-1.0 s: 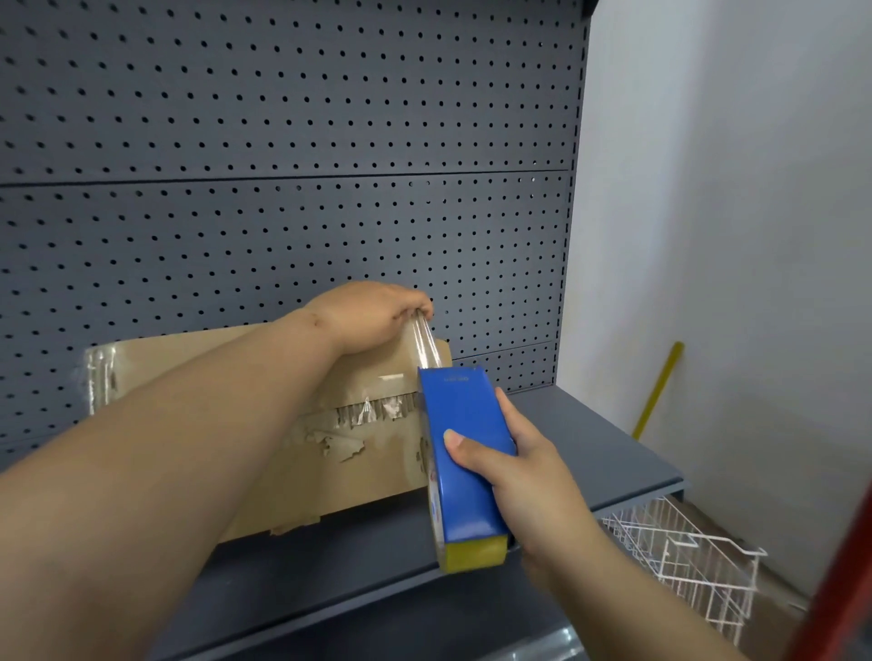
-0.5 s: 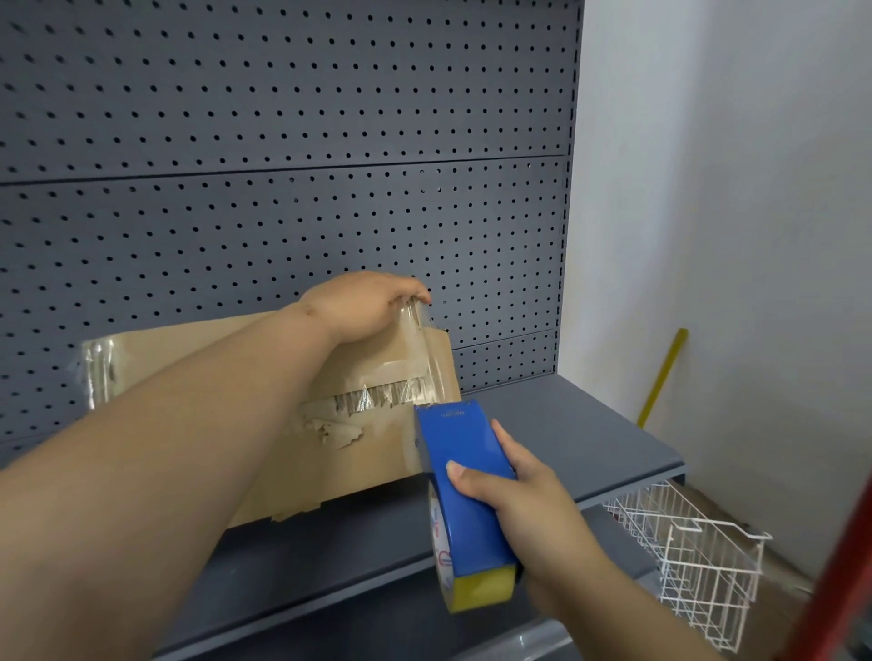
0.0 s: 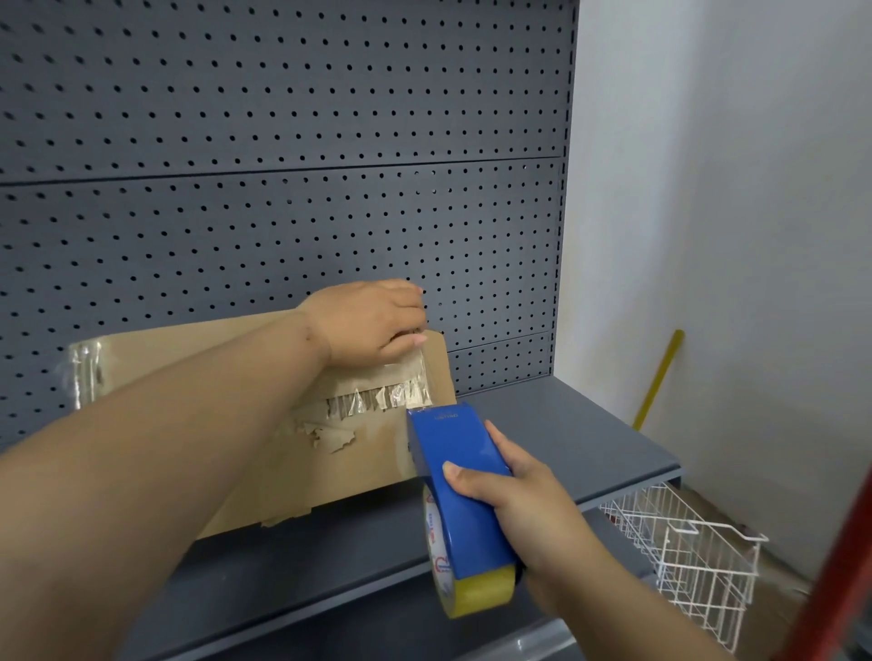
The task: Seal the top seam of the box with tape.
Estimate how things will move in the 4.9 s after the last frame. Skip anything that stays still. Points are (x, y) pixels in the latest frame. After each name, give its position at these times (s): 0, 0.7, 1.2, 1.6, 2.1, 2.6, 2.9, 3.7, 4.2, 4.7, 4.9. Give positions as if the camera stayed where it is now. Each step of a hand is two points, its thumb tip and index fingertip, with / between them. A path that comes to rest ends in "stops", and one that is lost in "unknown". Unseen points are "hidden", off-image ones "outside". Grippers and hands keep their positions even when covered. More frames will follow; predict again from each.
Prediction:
brown cardboard box: (302, 420) (305, 420) (330, 382) (290, 382) (330, 379) (319, 386) (322, 391) (287, 393) (264, 389) stops
blue tape dispenser with tape roll: (463, 504) (463, 502) (511, 478) (535, 510) (527, 461) (528, 515) (533, 506) (517, 387) (529, 404) (532, 413) (532, 413)
left hand: (421, 336)/(409, 334) (433, 358)/(410, 353) (437, 282)/(430, 279) (453, 321)/(442, 313) (444, 312)/(423, 303) (431, 319)/(418, 309) (439, 324)/(421, 314) (450, 348)/(446, 313) (459, 359)/(446, 316) (447, 330)/(450, 302) (446, 330)/(454, 303)
right hand: (443, 469)/(449, 414) (442, 466)/(458, 404) (500, 442)/(495, 391) (519, 474)/(510, 436) (517, 446)/(539, 354) (512, 508)/(517, 408) (509, 464)/(507, 393) (518, 383)/(526, 324) (520, 416)/(509, 370) (475, 355)/(482, 329) (452, 384)/(460, 356)

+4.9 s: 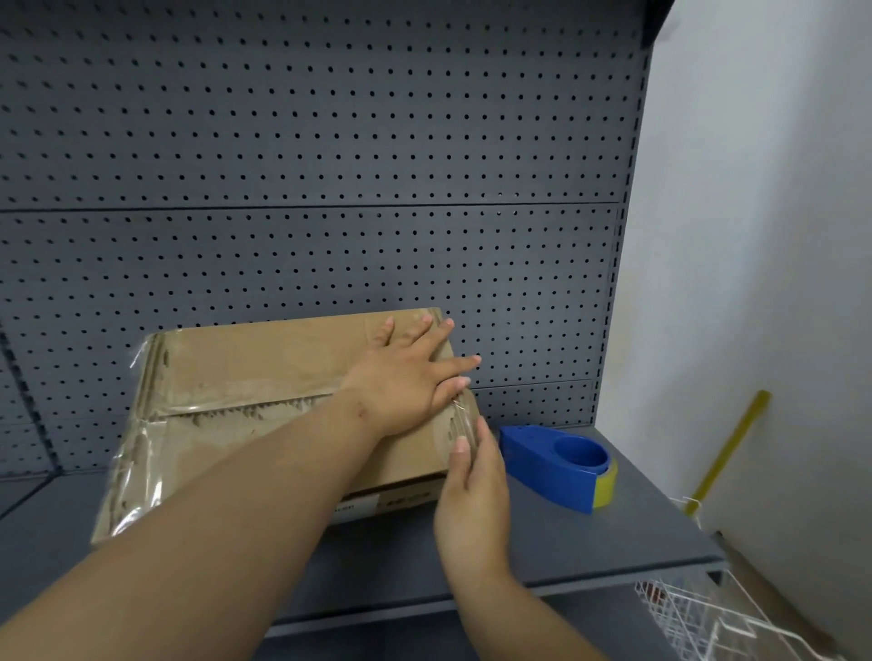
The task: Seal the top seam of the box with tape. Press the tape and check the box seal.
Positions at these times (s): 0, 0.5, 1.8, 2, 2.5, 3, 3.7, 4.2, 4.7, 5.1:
brown cardboard box: (293, 409) (291, 429) (251, 523) (245, 525) (244, 524) (248, 523) (267, 512) (263, 511) (295, 488) (253, 419)
left hand: (465, 375)/(480, 347) (389, 332)/(366, 277) (126, 531)/(65, 479) (102, 530)/(50, 482) (58, 519)/(105, 479) (78, 588)/(103, 536) (113, 588)/(133, 540) (93, 378)/(146, 419) (179, 400)/(178, 418) (95, 370)/(97, 358)
right hand: (461, 432)/(477, 402) (461, 454)/(464, 423) (236, 455)/(263, 403) (192, 478)/(224, 420) (196, 483)/(228, 427) (189, 489)/(225, 429) (182, 496)/(221, 430) (292, 382)/(335, 342) (383, 376)/(411, 380) (379, 327)/(397, 343)

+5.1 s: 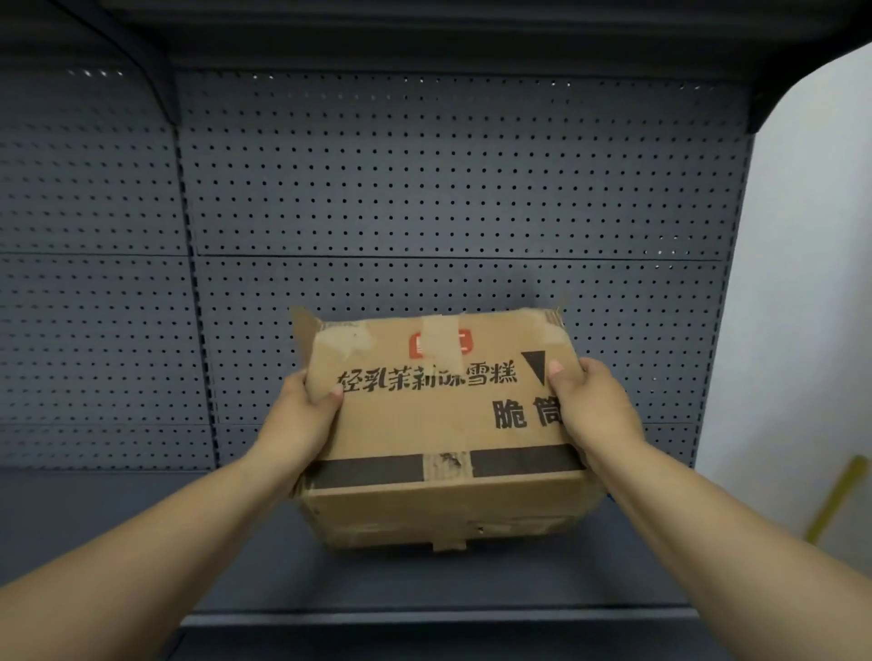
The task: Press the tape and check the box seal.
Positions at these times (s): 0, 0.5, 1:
brown cardboard box: (447, 425) (440, 446) (445, 453)
left hand: (339, 377)/(324, 370) (350, 480)/(314, 430) (342, 412)/(337, 422)
right hand: (555, 357)/(557, 371) (534, 468)/(567, 433) (531, 416)/(563, 417)

